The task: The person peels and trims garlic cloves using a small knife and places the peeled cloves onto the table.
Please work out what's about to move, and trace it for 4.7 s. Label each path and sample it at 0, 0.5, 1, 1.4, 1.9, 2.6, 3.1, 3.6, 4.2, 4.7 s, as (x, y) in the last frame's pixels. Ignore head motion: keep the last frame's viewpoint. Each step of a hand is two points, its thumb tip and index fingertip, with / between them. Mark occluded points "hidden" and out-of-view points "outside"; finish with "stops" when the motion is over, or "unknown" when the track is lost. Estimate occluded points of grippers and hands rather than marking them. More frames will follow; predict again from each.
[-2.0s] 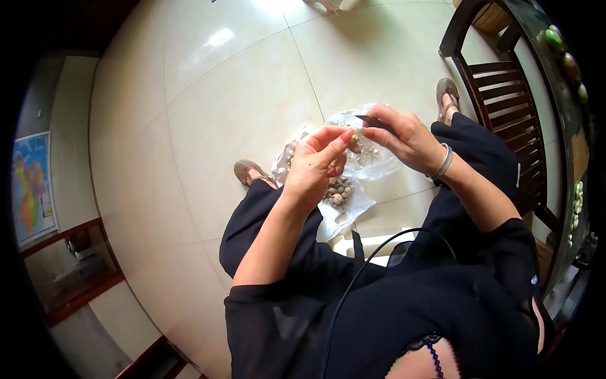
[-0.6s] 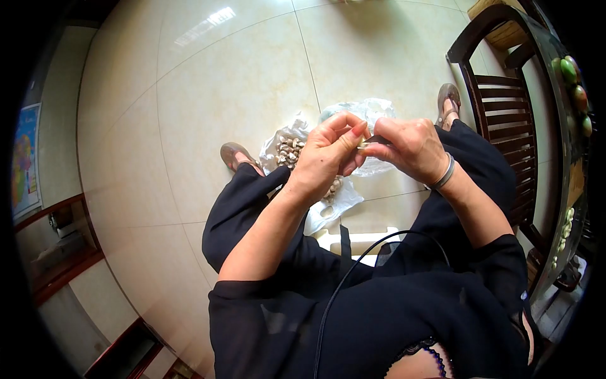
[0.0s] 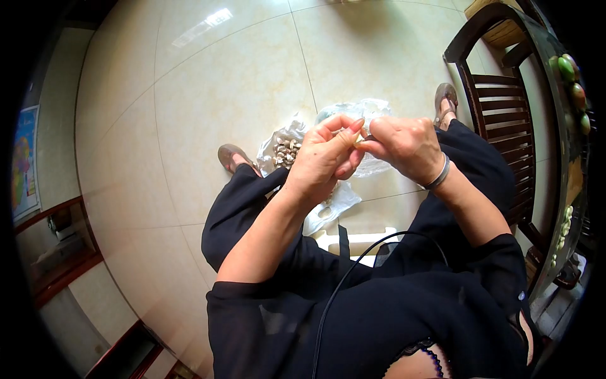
small black knife: (369, 137) (377, 131) (385, 124) (391, 119) hidden hidden (377, 118) (387, 133) (382, 138) (394, 125)
garlic clove: (359, 139) (366, 136) (378, 140) (364, 125) (350, 120) (344, 123) (352, 128) (359, 131) stops
left hand: (358, 124)/(361, 133) (356, 126)/(365, 133) (367, 140)/(380, 139) (363, 129)/(365, 120) (350, 124)/(348, 113) (346, 129)/(343, 118) (355, 134)/(350, 122) (360, 137)/(356, 130) stops
right hand: (360, 145)/(380, 136) (366, 139)/(390, 136) (371, 126)/(394, 125) (375, 122)/(392, 123) (376, 118)/(390, 118) (368, 129)/(381, 127) (371, 126)/(380, 120) (372, 138)/(372, 124) (377, 140)/(374, 135) (377, 133)/(375, 128)

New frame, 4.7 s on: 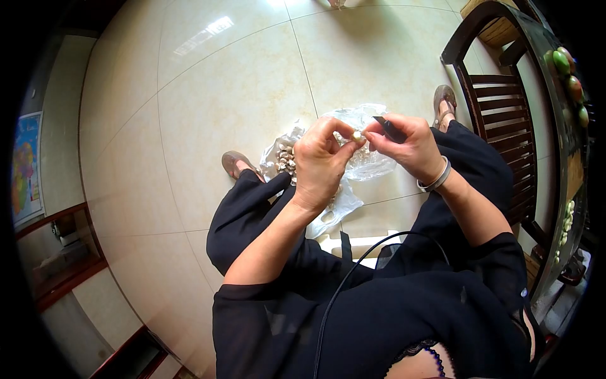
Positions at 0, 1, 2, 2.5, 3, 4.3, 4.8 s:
small black knife: (388, 129) (386, 137) (390, 125) (390, 120) (382, 140) (378, 144) (384, 142)
garlic clove: (357, 135) (357, 139) (357, 138) (360, 138) (365, 147) (364, 147) (358, 141)
left hand: (356, 143)/(351, 136) (357, 143)/(355, 135) (362, 144)/(357, 134) (361, 145)/(360, 132) (361, 153)/(364, 141) (356, 147)/(364, 141) (351, 141)/(362, 134)
right hand: (372, 137)/(370, 132) (367, 144)/(370, 133) (371, 138)/(367, 132) (376, 131)/(374, 123) (373, 152)/(377, 138) (371, 153)/(387, 149) (369, 159)/(385, 140)

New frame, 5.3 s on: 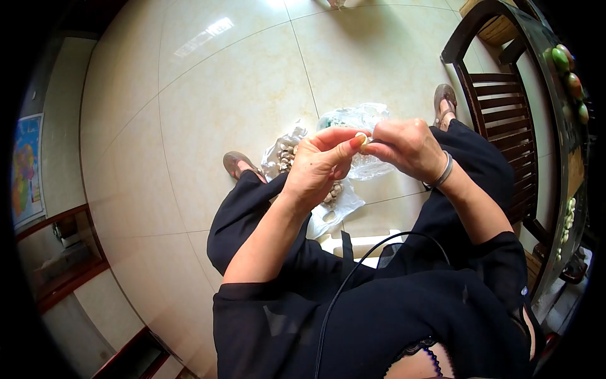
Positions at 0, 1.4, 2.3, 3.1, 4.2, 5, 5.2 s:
garlic clove: (362, 139) (363, 147) (360, 150) (348, 134) (354, 136) (343, 133) (346, 135)
left hand: (355, 138)/(365, 133) (357, 144)/(367, 143) (355, 144)/(363, 146) (341, 130)/(359, 130) (349, 132)/(356, 136) (337, 132)/(350, 135) (338, 132)/(349, 137)
right hand: (366, 152)/(381, 141) (370, 150)/(375, 147) (365, 152)/(382, 145) (375, 129)/(379, 126) (370, 141)/(371, 130) (367, 134)/(371, 129) (362, 142)/(367, 132)

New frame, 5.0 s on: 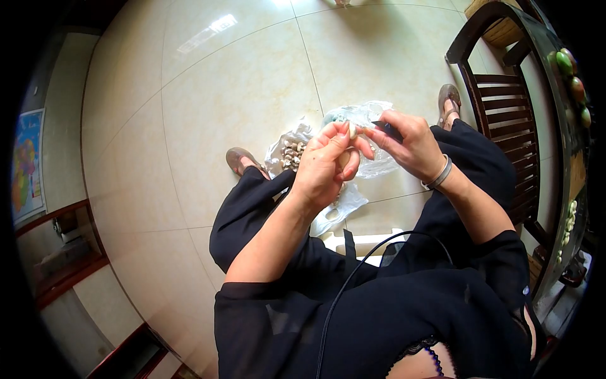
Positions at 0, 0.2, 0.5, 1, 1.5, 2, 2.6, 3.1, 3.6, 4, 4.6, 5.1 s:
small black knife: (387, 129) (393, 134) (388, 136) (388, 139) (388, 139) (388, 141) (391, 127) (390, 134) (389, 131) (392, 129) (391, 131) (397, 123)
right hand: (375, 131)/(379, 126) (371, 139)/(376, 129) (369, 143)/(370, 134) (369, 144)/(370, 137) (370, 145)/(370, 137) (372, 143)/(371, 137) (378, 129)/(381, 126) (370, 143)/(371, 136) (371, 141)/(370, 136) (373, 135)/(371, 131) (371, 139)/(372, 133) (376, 130)/(378, 125)

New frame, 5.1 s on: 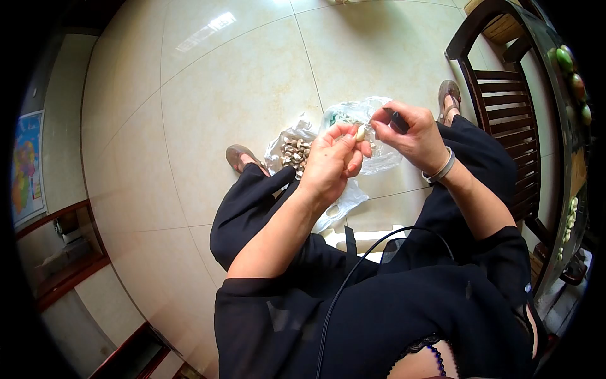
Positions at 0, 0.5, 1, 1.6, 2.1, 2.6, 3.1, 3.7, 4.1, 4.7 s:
small black knife: (397, 118) (386, 131) (405, 110) (417, 99) (590, 188) (581, 191) hidden hidden hidden hidden
garlic clove: (361, 133) (363, 133) (365, 134) hidden hidden (577, 184) stops
left hand: (354, 129)/(360, 131) (360, 134)/(366, 135) (357, 128)/(362, 130) (344, 128)/(348, 126) (344, 133)/(348, 124) (350, 118)/(353, 119) (345, 93)/(345, 96) (345, 101)/(347, 100) (350, 94)/(350, 97) (338, 102)/(340, 102)
right hand: (376, 125)/(378, 120) (365, 140)/(370, 129) (382, 109)/(383, 117) (405, 99)/(407, 100) (585, 180)/(585, 181) (579, 190)/(580, 191) unknown

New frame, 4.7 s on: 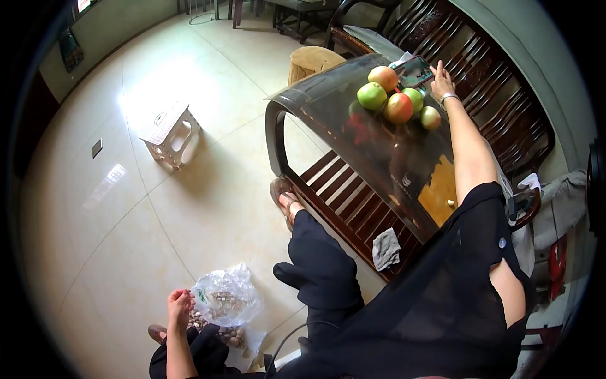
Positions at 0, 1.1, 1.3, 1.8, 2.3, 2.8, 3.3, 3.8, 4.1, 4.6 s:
small black knife: hidden (214, 299) (191, 310) (198, 310) (191, 317) (196, 329) (198, 329) (198, 329) (196, 329) (192, 330)
garlic clove: hidden (184, 305) (181, 323) (195, 325) (190, 328) (190, 334) stops
left hand: (185, 293)/(186, 291) (177, 310)/(182, 302) (176, 327)/(180, 318) (187, 328)/(191, 322) (184, 330)/(187, 321) (182, 336)/(185, 330) (184, 336)/(190, 328) (184, 334)/(189, 329) stops
right hand: (435, 83)/(439, 60) (212, 308)/(213, 295) (192, 320)/(195, 314) (195, 321)/(198, 318) (191, 326)/(192, 318) (194, 341)/(199, 328) stops

